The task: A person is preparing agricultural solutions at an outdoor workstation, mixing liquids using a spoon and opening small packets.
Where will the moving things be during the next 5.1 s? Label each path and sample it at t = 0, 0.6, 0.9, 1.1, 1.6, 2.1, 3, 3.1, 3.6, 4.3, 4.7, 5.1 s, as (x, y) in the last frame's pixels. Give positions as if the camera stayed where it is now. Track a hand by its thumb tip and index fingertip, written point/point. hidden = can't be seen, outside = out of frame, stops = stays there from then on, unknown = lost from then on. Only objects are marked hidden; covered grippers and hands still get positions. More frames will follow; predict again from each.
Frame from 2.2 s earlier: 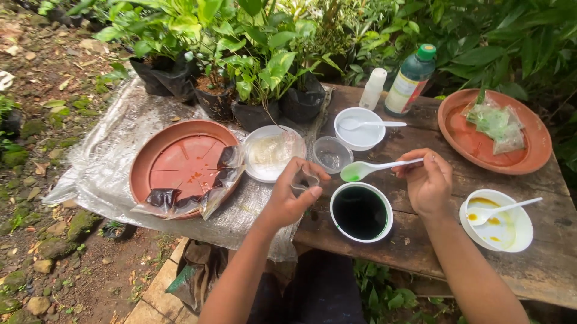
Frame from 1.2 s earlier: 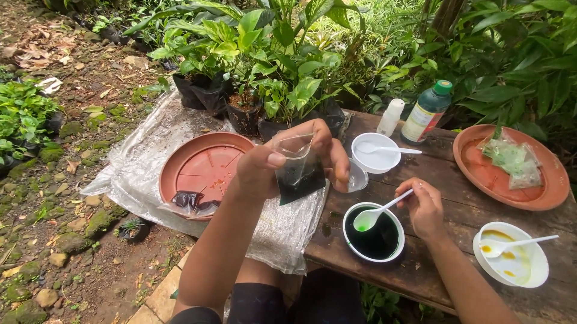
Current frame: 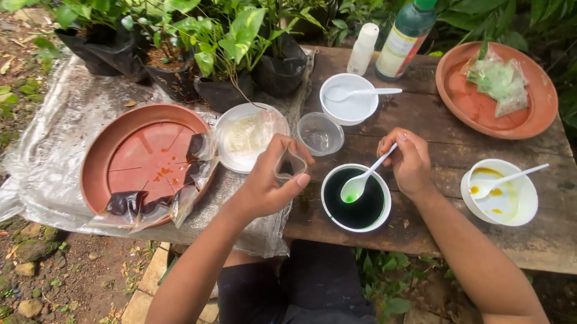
small clear plastic pouch with dark liquid: (289, 167) (300, 174) (300, 176) (302, 177) (303, 177) (303, 178) (306, 178) (306, 178) (307, 178) (302, 183) (306, 181) (307, 179)
green-stained white plastic spoon: (368, 174) (367, 171) (366, 171) (366, 172) (369, 172) (369, 172) (373, 172) (374, 173) (373, 166) (345, 166) (343, 168) (343, 172)
left hand: (307, 174)/(297, 156) (315, 182)/(301, 165) (316, 185)/(299, 166) (317, 186)/(301, 167) (318, 187)/(302, 168) (320, 188)/(302, 168) (322, 189)/(305, 169) stops
right hand: (400, 131)/(384, 152) (398, 131)/(384, 151) (394, 132)/(380, 153) (394, 132)/(380, 153) (397, 131)/(383, 152) (395, 131)/(381, 153) (400, 130)/(387, 151) (400, 130)/(388, 151) (416, 129)/(400, 145) (399, 150)/(372, 159) (397, 155)/(369, 162) (397, 158)/(369, 166)

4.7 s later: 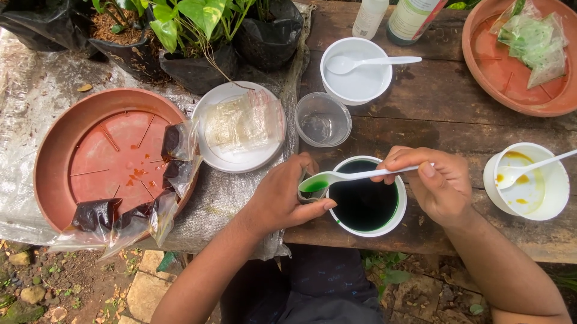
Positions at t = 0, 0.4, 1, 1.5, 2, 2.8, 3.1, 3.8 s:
green-stained white plastic spoon: (355, 176) (355, 181) (390, 171) (381, 174) (381, 175) (389, 175) (391, 175) (369, 169)
right hand: (425, 162)/(388, 169) (425, 166)/(388, 174) (427, 109)/(406, 141) (409, 118)/(391, 147) (408, 122)/(393, 148) (415, 119)/(400, 147) (426, 117)/(406, 145) (436, 145)/(404, 154)

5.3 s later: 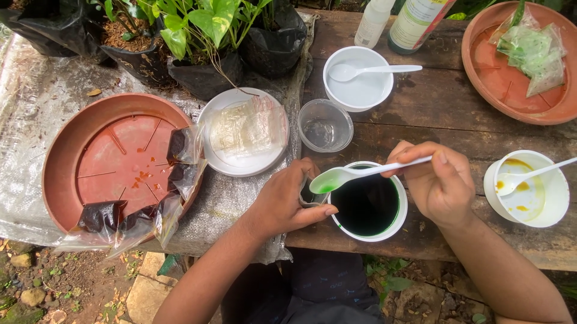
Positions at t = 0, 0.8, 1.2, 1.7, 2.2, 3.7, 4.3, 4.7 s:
green-stained white plastic spoon: (367, 172) (391, 181) (385, 182) (382, 185) (380, 184) (376, 171) (357, 178) (357, 183)
right hand: (435, 155)/(399, 161) (420, 115)/(397, 151) (411, 119)/(390, 154) (407, 123)/(389, 156) (406, 125)/(387, 156) (446, 129)/(410, 149) (425, 159)/(389, 167) (429, 162)/(391, 175)

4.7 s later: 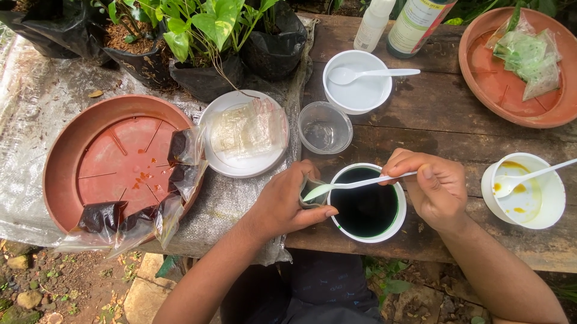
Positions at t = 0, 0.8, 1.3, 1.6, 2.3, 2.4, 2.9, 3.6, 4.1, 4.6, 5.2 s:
green-stained white plastic spoon: (357, 184) (384, 169) (383, 183) (383, 185) (376, 180) (377, 181) (378, 180) (381, 175) (355, 172) (349, 176) (348, 180)
right hand: (428, 163)/(390, 176) (442, 118)/(414, 140) (412, 125)/(390, 149) (408, 127)/(380, 139) (407, 130)/(381, 144) (406, 129)/(383, 148) (410, 132)/(396, 154) (441, 131)/(418, 151) (424, 151)/(394, 163) (416, 160)/(387, 172) (418, 162)/(390, 175)

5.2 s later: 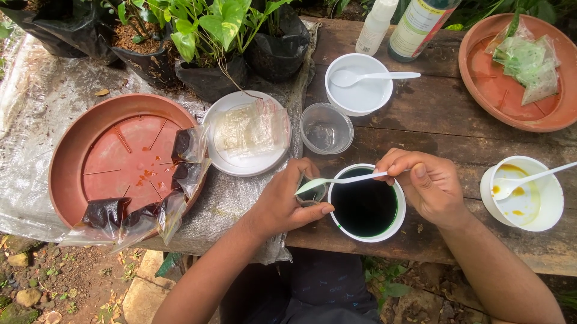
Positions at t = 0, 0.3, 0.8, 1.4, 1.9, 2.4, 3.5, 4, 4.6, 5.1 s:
small clear plastic pouch with dark liquid: (310, 192) (310, 194) (311, 191) (311, 191) (311, 190) (312, 190) (310, 192) (312, 194) (290, 184) (180, 273)
green-stained white plastic spoon: (349, 180) (353, 174) (391, 177) (379, 183) (377, 183) (372, 183) (365, 172) (352, 182) (407, 175) (376, 195)
left hand: (330, 206)/(308, 180) (331, 206)/(307, 180) (332, 208)/(309, 181) (332, 206)/(310, 179) (332, 207)/(310, 180) (332, 206)/(309, 180) (332, 208)/(309, 181) (332, 207)/(314, 181) (312, 196)/(296, 182) (135, 287)/(195, 214)
right hand: (418, 163)/(389, 175) (421, 156)/(393, 168) (434, 122)/(414, 146) (407, 127)/(391, 153) (404, 131)/(390, 157) (404, 136)/(393, 161) (435, 149)/(404, 163) (427, 192)/(397, 183) (494, 184)/(455, 173) (425, 178)/(410, 178)

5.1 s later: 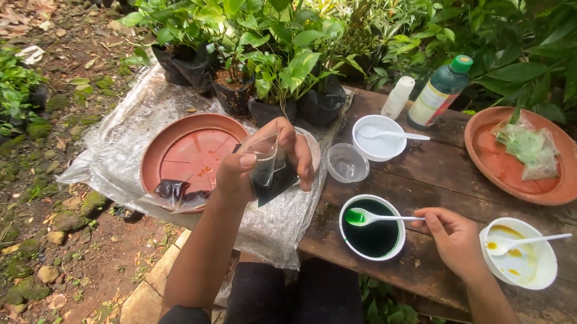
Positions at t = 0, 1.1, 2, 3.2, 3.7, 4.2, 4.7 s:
small clear plastic pouch with dark liquid: (269, 169) (338, 119) (351, 118) (355, 122) (356, 119) (355, 114) (349, 111)
clean white plastic spoon: (392, 133) (394, 136) (400, 128) (408, 102) (402, 101) (399, 102) (412, 94)
left hand: (256, 160)/(279, 149) (354, 122)/(340, 117) (365, 118)/(351, 113) (371, 127)/(352, 119) (375, 121)/(353, 114) (377, 115)/(358, 104) (370, 114)/(349, 105)
right hand: (426, 214)/(414, 214) (409, 136)/(416, 133) (418, 124)/(420, 126) (433, 98)/(432, 103) (428, 100)/(430, 104) (426, 100)/(434, 106) (441, 96)/(442, 100)

